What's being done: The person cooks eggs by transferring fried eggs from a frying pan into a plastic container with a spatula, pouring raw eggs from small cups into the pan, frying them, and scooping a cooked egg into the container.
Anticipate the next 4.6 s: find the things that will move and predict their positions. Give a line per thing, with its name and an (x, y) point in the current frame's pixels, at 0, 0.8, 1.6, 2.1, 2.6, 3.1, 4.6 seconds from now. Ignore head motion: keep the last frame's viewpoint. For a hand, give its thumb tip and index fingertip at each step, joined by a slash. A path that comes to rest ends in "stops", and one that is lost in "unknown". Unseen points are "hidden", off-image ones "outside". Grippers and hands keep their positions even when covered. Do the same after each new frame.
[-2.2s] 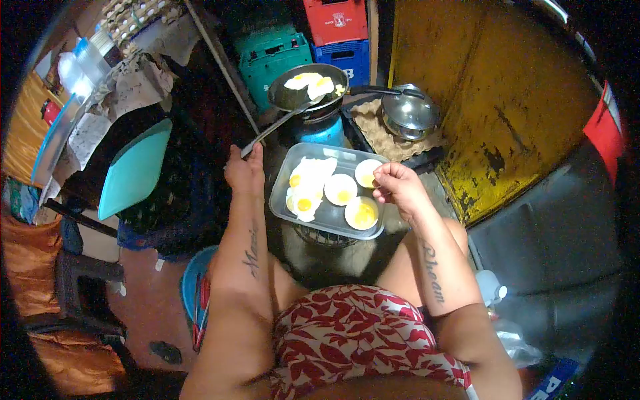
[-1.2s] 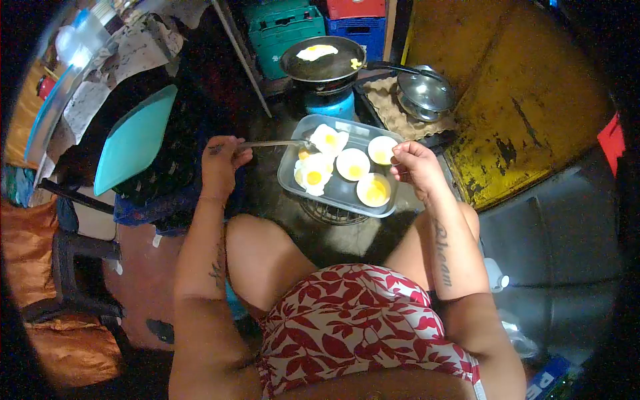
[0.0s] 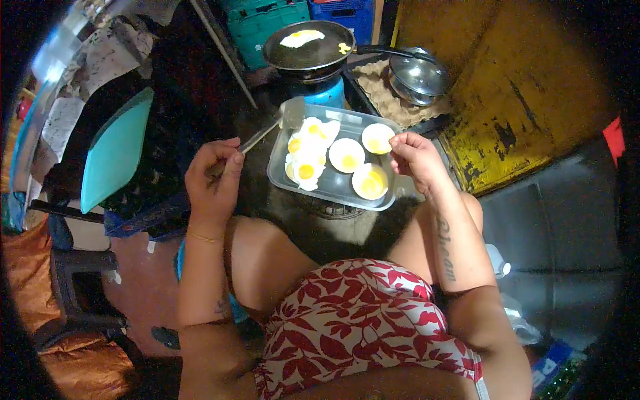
long metal spatula: (259, 136) (247, 114) (248, 84) (293, 48) (298, 58) (286, 59) (254, 85)
small scrap of cooked egg: (343, 47) (343, 47) (343, 47) (343, 47) (343, 47) (345, 46) (318, 54)
left hand: (235, 154)/(235, 153) (169, 161)/(179, 161) (174, 118)/(178, 126) (264, 43)/(261, 52) (253, 59)/(252, 69) (235, 69)/(235, 77) (189, 107)/(189, 116)
right hand: (392, 140)/(392, 144) (402, 152)/(403, 150) (394, 165)/(391, 162) stops

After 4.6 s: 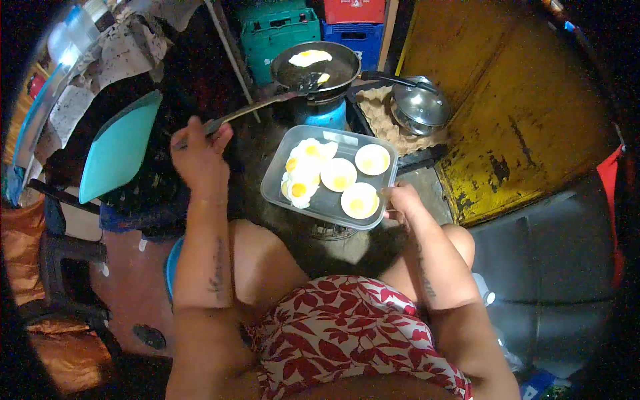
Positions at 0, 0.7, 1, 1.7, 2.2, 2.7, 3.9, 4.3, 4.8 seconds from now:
long metal spatula: (258, 105) (254, 164) (257, 165) (278, 168) (272, 162) (251, 164) (240, 164) (216, 112) (267, 69)
left hand: (195, 119)/(194, 127) (210, 166)/(208, 173) (227, 172)/(223, 174) (262, 199)/(259, 196) (251, 195)/(247, 195) (199, 180)/(199, 184) (170, 199)/(176, 200) (145, 157)/(153, 155) (238, 53)/(234, 64)
right hand: (382, 189)/(382, 188) (382, 193)/(384, 189) (382, 193)/(384, 189) (382, 193)/(384, 189) (382, 194)/(382, 191) (384, 196)/(381, 194) (401, 168)/(408, 159) (421, 152)/(421, 150) (425, 151)/(426, 150)

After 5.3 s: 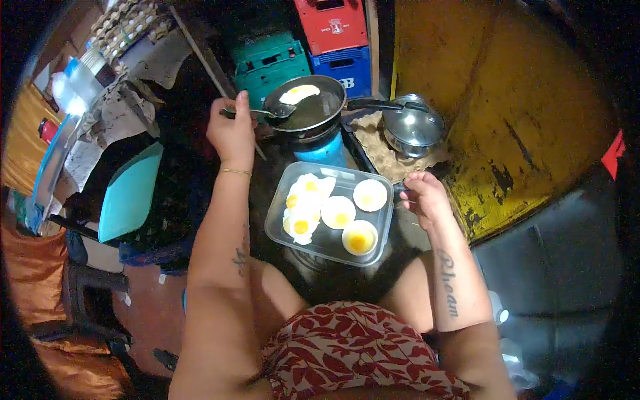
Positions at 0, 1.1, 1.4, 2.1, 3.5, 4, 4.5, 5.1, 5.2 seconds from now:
long metal spatula: (260, 112) (282, 111) (276, 117) (251, 150) (240, 251) (218, 250) (232, 235) (230, 225) (229, 225)
fried egg: (299, 94) (307, 90) (306, 91) (293, 107) (303, 220) (305, 226) stops
left hand: (245, 93)/(242, 108) (257, 115)/(257, 121) (238, 131)/(239, 136) (211, 173)/(210, 177) (199, 248)/(200, 251) (186, 263)/(185, 263) (173, 247)/(178, 250) (178, 241)/(182, 244) (180, 241)/(183, 246)
right hand: (408, 179)/(410, 178) (398, 180)/(400, 178) (401, 178)/(403, 177) (396, 185)/(398, 180) (393, 193)/(395, 190) (390, 192)/(392, 190) (374, 207)/(380, 202) (375, 218)/(386, 203) (377, 217)/(391, 203)

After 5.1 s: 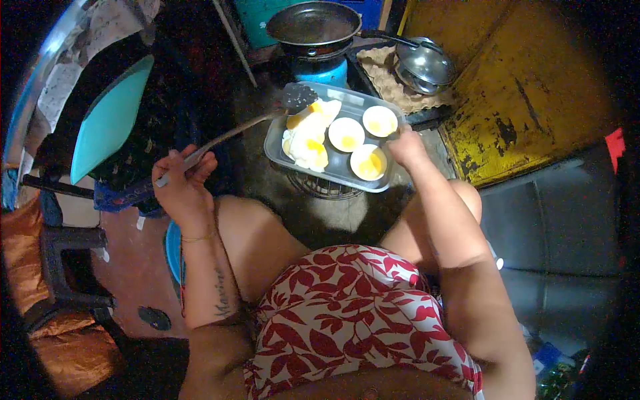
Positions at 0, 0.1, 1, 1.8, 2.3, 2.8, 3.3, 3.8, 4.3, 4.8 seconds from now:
long metal spatula: (240, 129) (239, 129) (239, 149) (229, 141) (236, 131) (240, 124) (237, 122) (235, 122) (237, 124) (234, 128)
small white cup: (346, 134) (346, 134) (346, 134) (346, 134) (346, 135) (344, 99) (322, 15) (317, 21) (309, 6) outside
left hand: (172, 151)/(176, 157) (174, 151)/(177, 158) (196, 168)/(192, 169) (169, 166)/(172, 168) (187, 151)/(187, 156) (192, 143)/(192, 147) (197, 138)/(196, 144) (196, 142)/(197, 148) (199, 145)/(197, 151) (192, 150)/(192, 155)
right hand: (390, 142)/(400, 130) (390, 143)/(403, 131) (391, 145)/(393, 145) (365, 122)/(360, 110) (347, 121)/(339, 119) (354, 92)/(348, 90) (338, 8)/(336, 5) (326, 9)/(325, 6) outside outside

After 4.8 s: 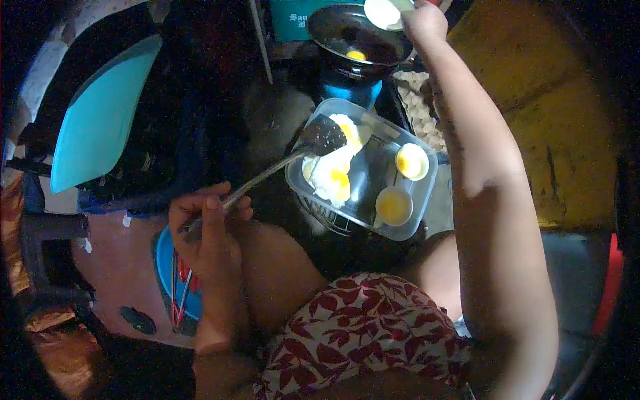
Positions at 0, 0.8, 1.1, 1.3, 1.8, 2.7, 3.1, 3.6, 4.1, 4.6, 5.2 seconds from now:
long metal spatula: (270, 170) (256, 181) (250, 187) (230, 194) (226, 192) (245, 205) (230, 194) (252, 175) (256, 149) (264, 135) (257, 120)
small white cup: (394, 206) (394, 206) (394, 206) (394, 206) (394, 206) (394, 206) (392, 203) (406, 95) (374, 16) (359, 15) outside
left hand: (210, 197)/(208, 197) (212, 189)/(210, 193) (207, 192)/(208, 195) (202, 201)/(200, 200) (193, 204)/(193, 203) (241, 201)/(229, 205) (198, 208)/(194, 212) (197, 200)/(195, 201) (201, 184)/(198, 186) (214, 171)/(211, 172) (207, 153)/(206, 157)

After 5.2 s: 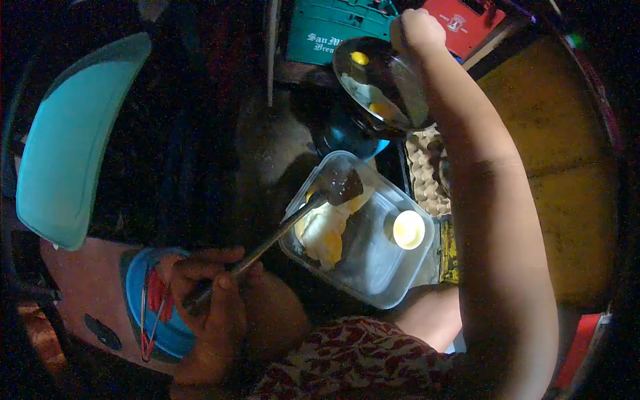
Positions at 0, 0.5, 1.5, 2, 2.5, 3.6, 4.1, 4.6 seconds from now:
long metal spatula: (280, 232) (272, 247) (254, 340) (229, 337) (251, 319) (299, 310) (292, 305) (291, 287)
small white cup: (405, 35) (449, 79) hidden hidden hidden hidden hidden hidden
small white cup: (408, 230) (408, 230) (408, 230) (408, 230) (408, 230) (410, 230) (443, 129) (406, 80)
left hand: (222, 278)/(215, 268) (193, 285)/(193, 277) (203, 341)/(201, 336) (196, 335)/(195, 327) (189, 327)/(189, 322) (220, 331)/(211, 318) (223, 319)/(214, 312) (227, 309)/(220, 301)
right hand: (409, 26)/(409, 24) (455, 98)/(457, 103) unknown

